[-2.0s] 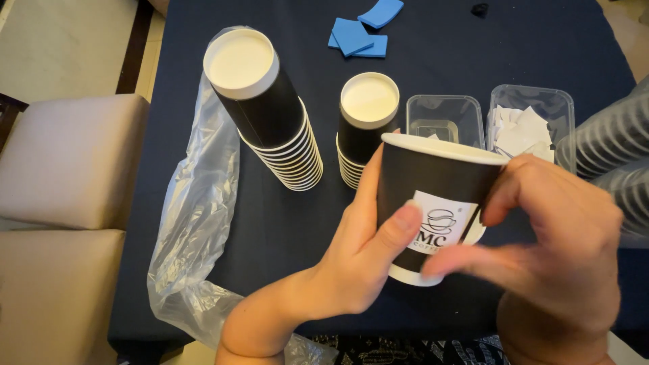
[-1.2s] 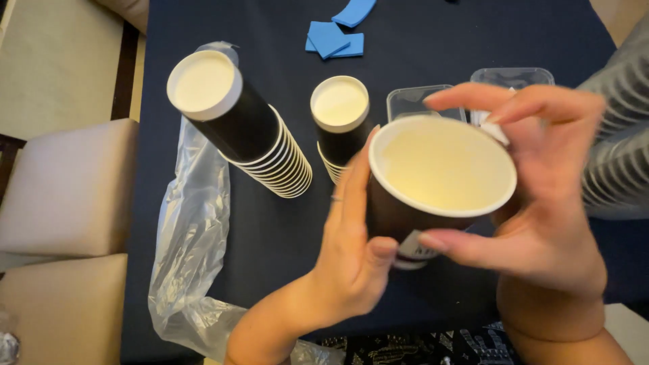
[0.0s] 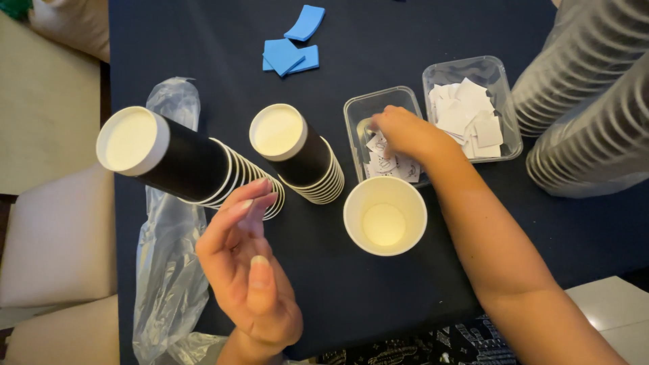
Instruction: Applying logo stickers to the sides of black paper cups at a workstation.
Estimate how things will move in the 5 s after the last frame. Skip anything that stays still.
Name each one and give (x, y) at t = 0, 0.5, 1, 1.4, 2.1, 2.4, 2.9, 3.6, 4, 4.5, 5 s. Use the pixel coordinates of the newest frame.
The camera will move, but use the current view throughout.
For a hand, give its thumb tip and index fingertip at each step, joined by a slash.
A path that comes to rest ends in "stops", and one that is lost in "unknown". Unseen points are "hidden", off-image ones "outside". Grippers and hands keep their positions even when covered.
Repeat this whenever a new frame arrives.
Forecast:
white MC Coffee logo sticker: hidden (385, 140) (332, 208) (305, 237) (300, 238) (304, 241) (305, 245) stops
left hand: (259, 261)/(244, 209) (264, 264)/(250, 212) (334, 244)/(319, 205) (317, 253)/(292, 243) (318, 269)/(287, 240) (324, 276)/(294, 238) (323, 281)/(297, 241) (324, 281)/(300, 240) (326, 283)/(299, 243) (327, 283)/(302, 243) (328, 282)/(304, 240)
right hand: (393, 155)/(373, 131) (391, 137)/(388, 137) (345, 216)/(355, 194) (346, 245)/(343, 240) (350, 254)/(349, 247) (352, 261)/(353, 256) (355, 267)/(355, 260) (352, 269)/(353, 265) stops

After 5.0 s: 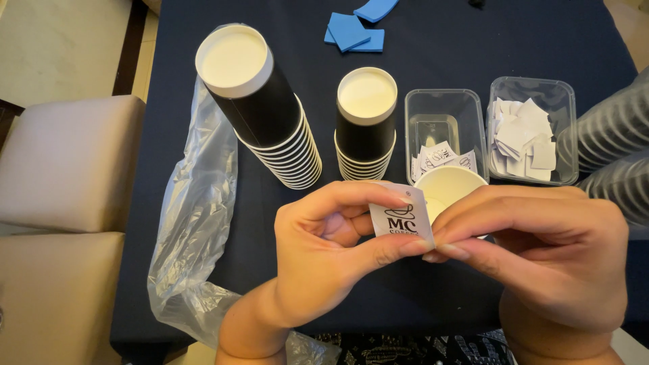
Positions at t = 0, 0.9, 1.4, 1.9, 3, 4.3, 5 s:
black paper cup: (366, 114) (366, 114) (366, 114) (366, 114) (366, 114) (429, 218) (386, 167)
white MC Coffee logo sticker: (400, 213) (417, 205) (429, 197) (377, 186) (445, 175) (617, 40) (470, 227)
white sticker backing paper: hidden hidden hidden (568, 86) (545, 118) hidden hidden
left hand: (417, 250)/(400, 204) (429, 245)/(419, 201) (416, 214)/(419, 207) (345, 188)/(348, 189) (419, 217)/(396, 186) (376, 78)/(513, 99) (357, 183)/(339, 101)
right hand: (444, 247)/(441, 242) (443, 237)/(448, 233) (451, 226)/(458, 225) (603, 99)/(601, 105) (490, 181)/(482, 177) (523, 216)/(598, 143) (508, 201)/(498, 203)

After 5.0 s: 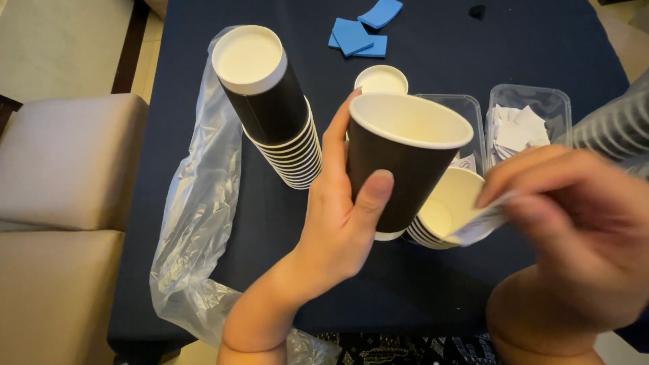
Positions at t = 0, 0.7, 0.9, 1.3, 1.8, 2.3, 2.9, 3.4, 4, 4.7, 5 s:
black paper cup: (404, 162) (416, 187) (418, 188) (430, 194) (419, 192) (414, 194) (496, 161) (455, 205) stops
black paper cup: (380, 83) (380, 83) (380, 83) (380, 83) (380, 83) (380, 83) (380, 83) (380, 83) (443, 140) (382, 114) (365, 98)
short stack of black paper cups: (368, 149) (368, 149) (368, 149) (368, 149) (368, 149) (368, 149) (368, 149) (368, 149) (368, 131) (360, 143) (363, 142)
white MC Coffee logo sticker: (482, 223) (425, 218) (428, 215) (436, 226) (420, 216) (422, 225) hidden hidden hidden hidden hidden
left hand: (378, 175)/(354, 98) (396, 236)/(375, 115) (432, 217)/(379, 117) (419, 204)/(383, 123) (397, 200)/(365, 120) (401, 210)/(362, 121) (387, 163)/(349, 97) (396, 140)/(325, 88) (419, 151)/(385, 108) (395, 149)/(354, 103) (395, 145)/(332, 91)
right hand: (520, 198)/(509, 200) (435, 210)/(456, 213) (435, 208)/(458, 216) (433, 187)/(485, 217) (439, 209)/(478, 209) (462, 202)/(490, 194) (472, 202)/(563, 96) (473, 212)/(511, 112) (416, 187)/(442, 107) (485, 104)/(489, 80) (442, 156)/(433, 129)

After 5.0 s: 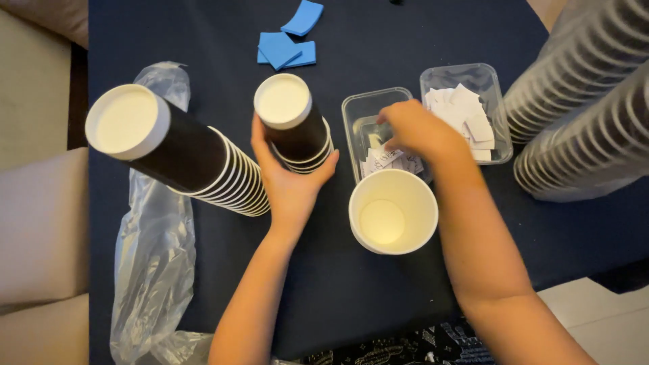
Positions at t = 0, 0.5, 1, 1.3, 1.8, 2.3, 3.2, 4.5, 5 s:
white MC Coffee logo sticker: hidden (384, 140) (320, 206) (309, 229) (307, 224) (314, 232) (318, 235) (337, 232) (302, 205)
left hand: (334, 154)/(259, 115) (309, 175)/(269, 150) (333, 225)/(321, 213) (329, 248)/(301, 240) (330, 259)/(302, 234) (332, 270)/(307, 247) (333, 276)/(312, 244) (343, 265)/(332, 233) (251, 231)/(256, 229)
right hand: (394, 148)/(381, 123) (396, 130)/(387, 131) (349, 209)/(356, 193) (345, 236)/(349, 229) (357, 240)/(356, 234) (364, 252)/(362, 243) (375, 263)/(364, 255) (352, 256)/(354, 255) (507, 82)/(506, 84)

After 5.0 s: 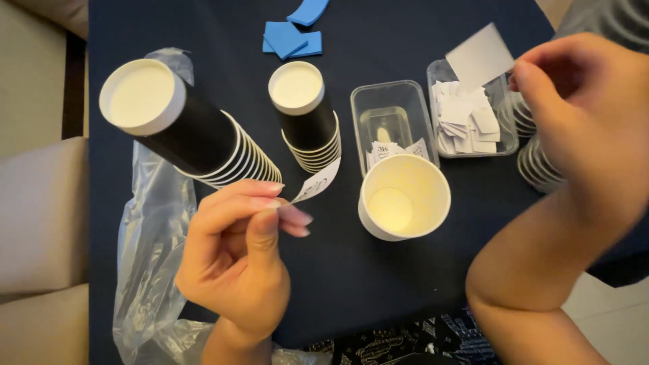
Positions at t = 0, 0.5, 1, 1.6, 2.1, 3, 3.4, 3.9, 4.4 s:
black paper cup: (302, 105) (302, 105) (302, 105) (343, 54) (295, 208) (341, 209) (342, 202) (356, 203) (353, 196)
white MC Coffee logo sticker: (316, 182) (356, 165) (333, 15) (368, 46) (412, 84) (367, 231) (355, 225) (359, 225) (352, 218)
white sticker backing paper: (480, 57) hidden hidden hidden hidden (437, 121) (437, 121) (437, 121) hidden
left hand: (265, 207)/(269, 207) (343, 214)/(336, 195) (351, 149)/(250, 104) (343, 144)/(255, 88) (336, 242)/(283, 154) (315, 241)/(286, 138) (350, 239)/(288, 135) (329, 227)/(285, 140) (311, 224)/(277, 135)
right hand: (516, 69)/(515, 71) (454, 83)/(435, 110) (344, 97)/(359, 37) (359, 103)/outside (412, 222)/(431, 120) (376, 223)/(391, 216) (366, 217)/(392, 217) (371, 202)/(416, 195) (380, 201)/(415, 166)

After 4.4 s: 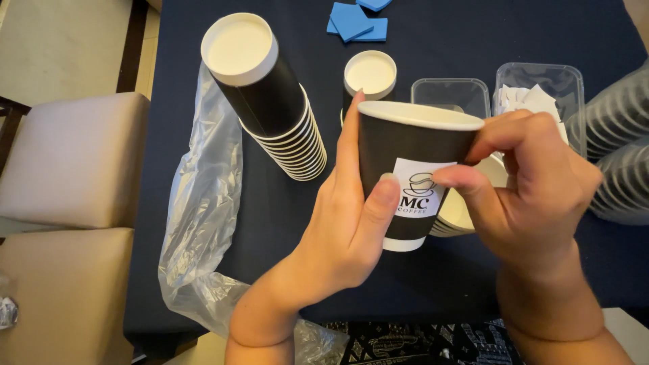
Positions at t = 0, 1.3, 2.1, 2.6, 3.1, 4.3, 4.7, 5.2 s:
black paper cup: (414, 172) (469, 169) stops
white MC Coffee logo sticker: hidden hidden (445, 124) (449, 140) (412, 180) (396, 193) stops
left hand: (390, 180)/(359, 97) (375, 150)/(333, 79) (372, 152)/(332, 80) (428, 200)/(436, 166) (429, 204)/(434, 189) (422, 222)/(407, 192) stops
right hand: (450, 177)/(488, 150) (447, 131)/(443, 113) (461, 115)/(455, 120) (469, 124)/(489, 117) (469, 161)/(463, 163) (456, 219)/(443, 212) stops

